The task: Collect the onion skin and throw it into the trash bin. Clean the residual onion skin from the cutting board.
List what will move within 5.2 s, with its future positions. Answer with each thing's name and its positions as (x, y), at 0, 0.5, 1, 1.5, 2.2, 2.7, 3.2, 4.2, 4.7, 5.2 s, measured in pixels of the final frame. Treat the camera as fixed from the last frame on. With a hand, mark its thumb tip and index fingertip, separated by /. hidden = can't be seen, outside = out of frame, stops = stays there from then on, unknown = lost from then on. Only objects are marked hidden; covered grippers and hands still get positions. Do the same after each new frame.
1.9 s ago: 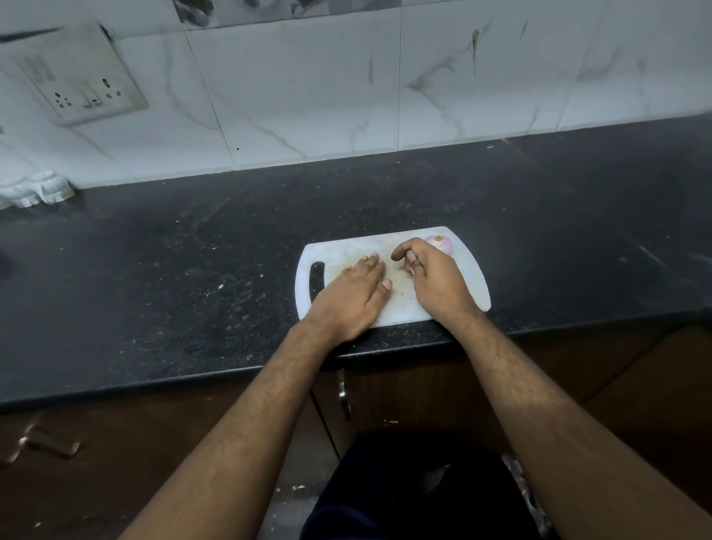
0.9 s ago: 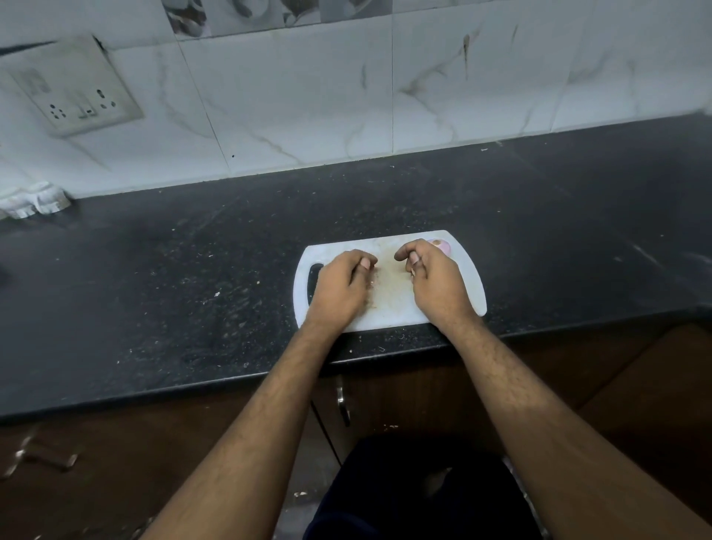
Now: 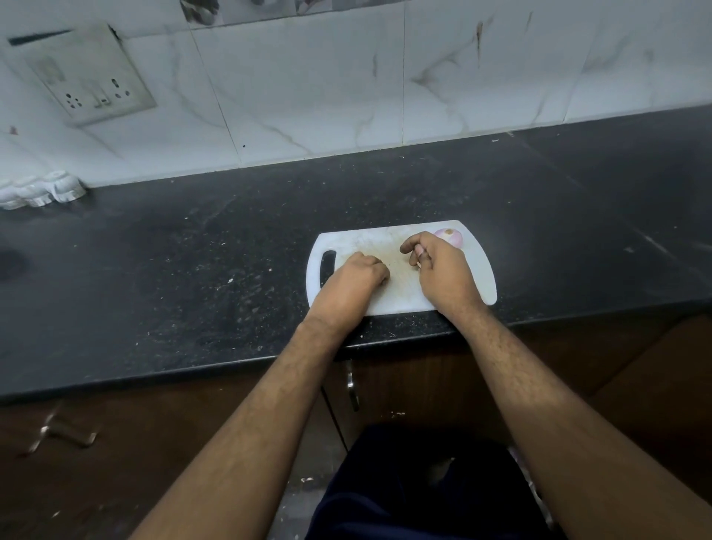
bunch of onion skins: (418, 264) (322, 349) (194, 461) (124, 524) outside hidden hidden hidden hidden hidden
small onion skin scraps: (350, 283) (330, 294) (159, 477) outside outside hidden hidden hidden hidden hidden
left hand: (368, 279)/(385, 278) (326, 304)/(322, 292) (161, 472)/(148, 463) outside outside outside outside/(125, 494) (247, 366)/(305, 332) (323, 260)/(337, 263) (277, 269)/(313, 258)
right hand: (428, 252)/(404, 252) (384, 277)/(361, 272) (197, 427)/(172, 445) (128, 503)/(100, 514) (75, 519)/outside (102, 484)/(109, 518) (206, 426)/(191, 461) (412, 316)/(362, 328) (393, 261)/(397, 255) (375, 232)/(371, 238)

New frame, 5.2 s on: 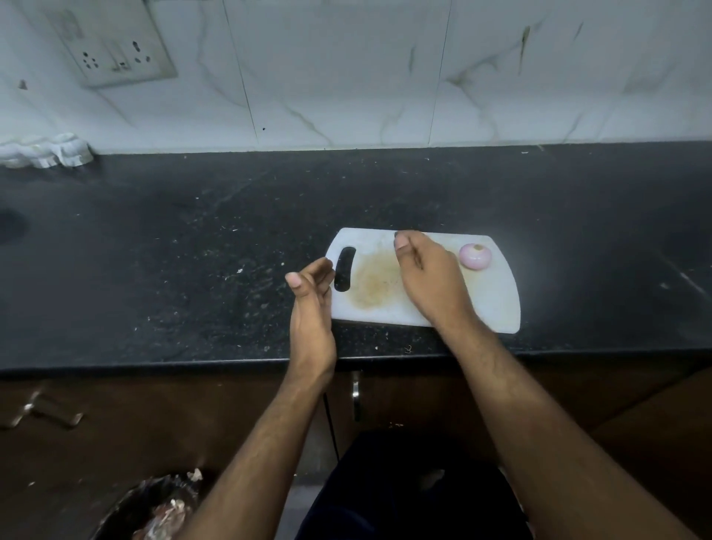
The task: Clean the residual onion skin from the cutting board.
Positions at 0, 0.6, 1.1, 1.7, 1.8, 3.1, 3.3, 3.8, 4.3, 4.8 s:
white cutting board: (422, 279) (419, 302) (413, 297) stops
left hand: (300, 270)/(332, 258) (281, 281)/(311, 252) (279, 294)/(310, 259) (276, 304)/(312, 264) (266, 299)/(314, 266) (112, 432)/(197, 366) outside/(63, 467) outside outside outside/(100, 398)
right hand: (402, 238)/(395, 243) (375, 250)/(350, 258) (398, 259)/(378, 264) (358, 306)/(340, 313) (375, 289)/(359, 293) (224, 382)/(211, 374) (121, 458)/(94, 465) outside (39, 476)/(27, 462) (209, 409)/(199, 385)

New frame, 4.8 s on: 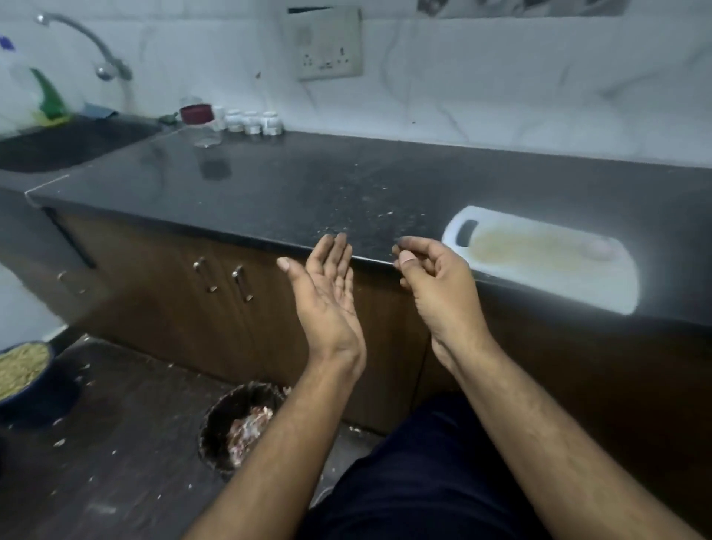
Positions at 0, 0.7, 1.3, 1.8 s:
peeled red onion: (599, 248) (599, 248) (600, 244) (567, 241)
left hand: (286, 262)/(335, 237) (473, 174)/(501, 185) (550, 169)/(528, 182) (570, 277)/(526, 233)
right hand: (403, 253)/(399, 239) (546, 219)/(543, 210) (581, 246)/(590, 228) (554, 244)/(562, 226)

